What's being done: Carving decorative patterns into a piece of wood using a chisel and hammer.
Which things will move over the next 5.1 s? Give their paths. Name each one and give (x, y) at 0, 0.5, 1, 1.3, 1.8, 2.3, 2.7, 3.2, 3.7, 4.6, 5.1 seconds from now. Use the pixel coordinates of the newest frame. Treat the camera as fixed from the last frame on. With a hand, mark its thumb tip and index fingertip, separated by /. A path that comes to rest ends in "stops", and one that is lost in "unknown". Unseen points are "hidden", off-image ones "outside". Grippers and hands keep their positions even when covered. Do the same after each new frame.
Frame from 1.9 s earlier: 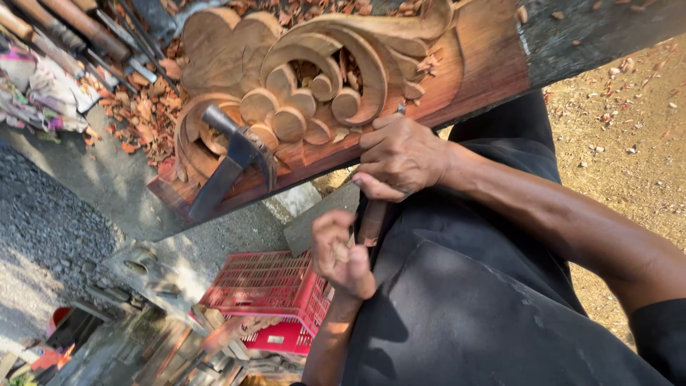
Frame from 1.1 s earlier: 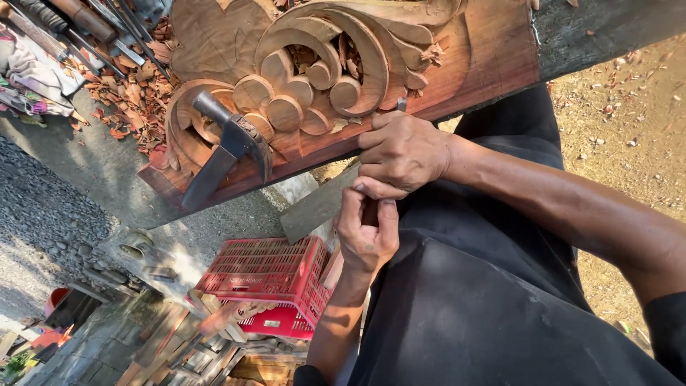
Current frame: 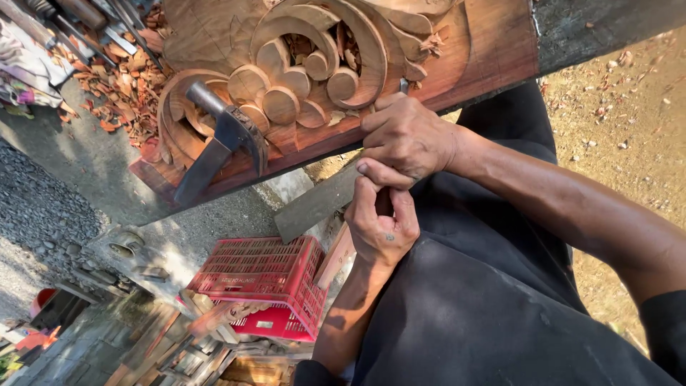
chisel with brown wooden handle: (389, 161) (378, 231) (311, 211) (304, 207) (329, 220) (357, 228) (383, 197) (390, 173) (387, 166) (379, 166) (378, 163)
left hand: (395, 180)/(394, 177) (381, 245)/(383, 234) (307, 233)/(300, 221) (301, 230)/(291, 219) (336, 241)/(323, 230) (369, 248)/(356, 229) (406, 216)/(389, 197) (403, 177)/(396, 171) (399, 168)/(396, 163) (393, 167)/(386, 163) (391, 167)/(381, 160)
right hand: (360, 166)/(390, 161) (413, 201)/(416, 159) (388, 152)/(398, 91) (368, 189)/(352, 159) (384, 155)/(375, 112) (363, 239)/(347, 217) (387, 226)/(364, 206) (380, 187)/(382, 194) (378, 177)/(379, 186) (375, 176)/(376, 184) (374, 172)/(375, 183)

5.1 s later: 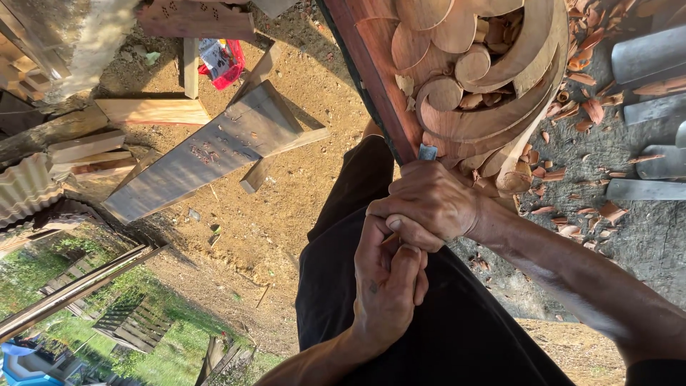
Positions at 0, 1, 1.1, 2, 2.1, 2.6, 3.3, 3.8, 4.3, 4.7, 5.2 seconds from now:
chisel with brown wooden handle: (407, 220) (403, 213) (403, 210) (407, 309) (399, 325) (403, 323) outside (424, 339) (407, 293) (417, 263) (420, 262)
left hand: (411, 246)/(414, 227) (407, 238)/(408, 227) (409, 230)/(407, 223) (394, 332)/(411, 300) (367, 359)/(403, 325) outside/(411, 363) (463, 284)/(508, 274) outside/(443, 325) (379, 342)/(405, 311) (399, 312)/(403, 247) (402, 307)/(418, 268)
right hand: (394, 220)/(375, 211) (390, 208)/(375, 199) (389, 206)/(373, 196) (397, 304)/(406, 267) (386, 310)/(398, 269) (359, 306)/(368, 287) (509, 380)/(511, 372) (441, 319)/(467, 299) (366, 326)/(365, 255) (399, 254)/(390, 239) (413, 246)/(398, 233)

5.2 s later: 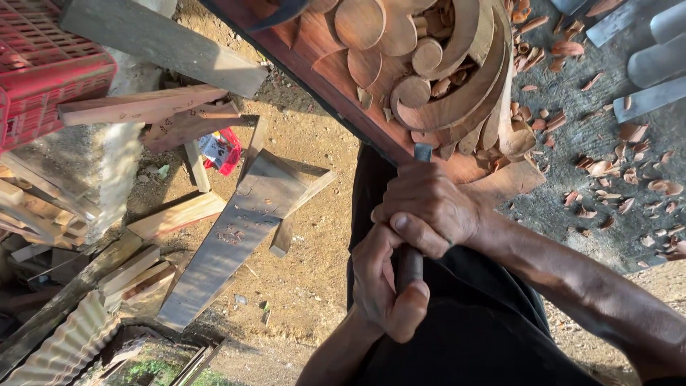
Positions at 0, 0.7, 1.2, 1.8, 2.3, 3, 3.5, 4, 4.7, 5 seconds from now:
claw hammer with dark handle: (277, 11) (277, 11) (277, 11) (277, 11) (334, 19) (307, 137) (343, 203) (310, 230) (262, 82) (271, 155)
chisel with brown wooden handle: (413, 231) (413, 215) (425, 244) (486, 334) (518, 268) (546, 246) (541, 241) (538, 254) (560, 210) (521, 221)
left hand: (412, 280)/(412, 237) (422, 270)/(415, 229) (422, 282)/(407, 240) (495, 371)/(501, 347) (340, 117)/(362, 79) (378, 247)/(375, 235) (439, 324)/(443, 290) (463, 295)/(447, 271) (399, 192)/(387, 188) (440, 238)/(421, 237)
right hand: (397, 217)/(384, 213) (399, 210)/(387, 208) (418, 253)/(395, 230) (483, 360)/(458, 274) (526, 328)/(535, 274) (556, 322)/(557, 264) (552, 300)/(558, 265) (553, 319)/(549, 264) (619, 256)/(576, 236) (551, 269)/(536, 241)

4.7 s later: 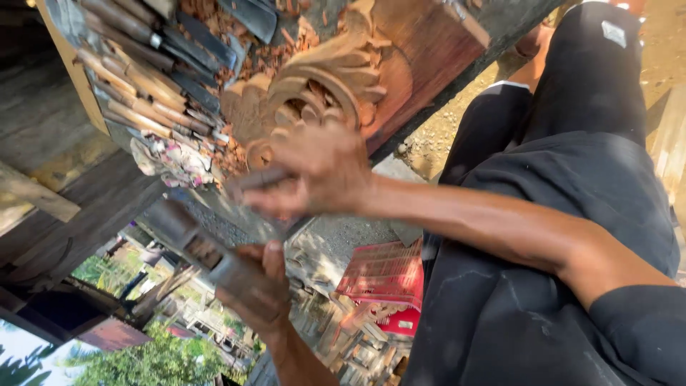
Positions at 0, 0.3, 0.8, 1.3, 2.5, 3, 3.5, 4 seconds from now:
claw hammer with dark handle: (230, 268) (220, 289) (285, 251) (277, 242) (303, 198) (299, 204) (295, 202) (300, 193)
chisel with brown wooden handle: (284, 173) (297, 190) (330, 188) (315, 180) (445, 214) outside outside hidden
gouge with dark handle: hidden hidden hidden hidden hidden outside outside (368, 8)
left hand: (275, 243)/(264, 252) (264, 254)/(255, 265) (318, 244)/(299, 248) (301, 251)/(289, 254) (310, 209)/(295, 227) (312, 222)/(297, 235) (301, 223)/(287, 234) (309, 217)/(293, 227)
right hand: (246, 202)/(292, 172) (274, 218)/(304, 189) (317, 220)/(336, 189) (301, 212)/(321, 182) (452, 232)/(424, 195) (244, 1)/outside outside (375, 35)/(372, 21)

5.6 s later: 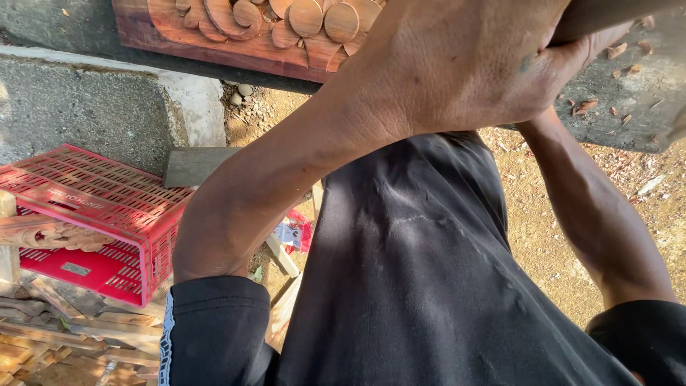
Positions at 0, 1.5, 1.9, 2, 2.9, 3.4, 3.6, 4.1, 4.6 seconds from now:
claw hammer with dark handle: hidden hidden (512, 33) (509, 34) (490, 43) (491, 63) (509, 52) (457, 53) (223, 41)
right hand: (481, 66)/(494, 19) (450, 94)/(460, 57) (447, 99)/(464, 60) (445, 99)/(466, 61) (468, 100)/(481, 72) (462, 113)/(483, 66) (460, 107)/(480, 68) (435, 127)/(444, 110) (547, 151)/(563, 144)

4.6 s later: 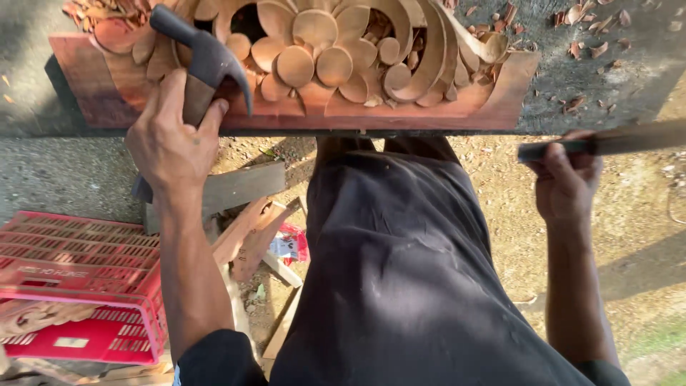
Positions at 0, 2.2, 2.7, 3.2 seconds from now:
claw hammer with dark handle: (198, 96) (469, 107) (465, 104) (467, 111)
left hand: (225, 107)/(191, 84) (437, 148)/(460, 90) (433, 143)/(457, 95) (449, 142)/(470, 100)

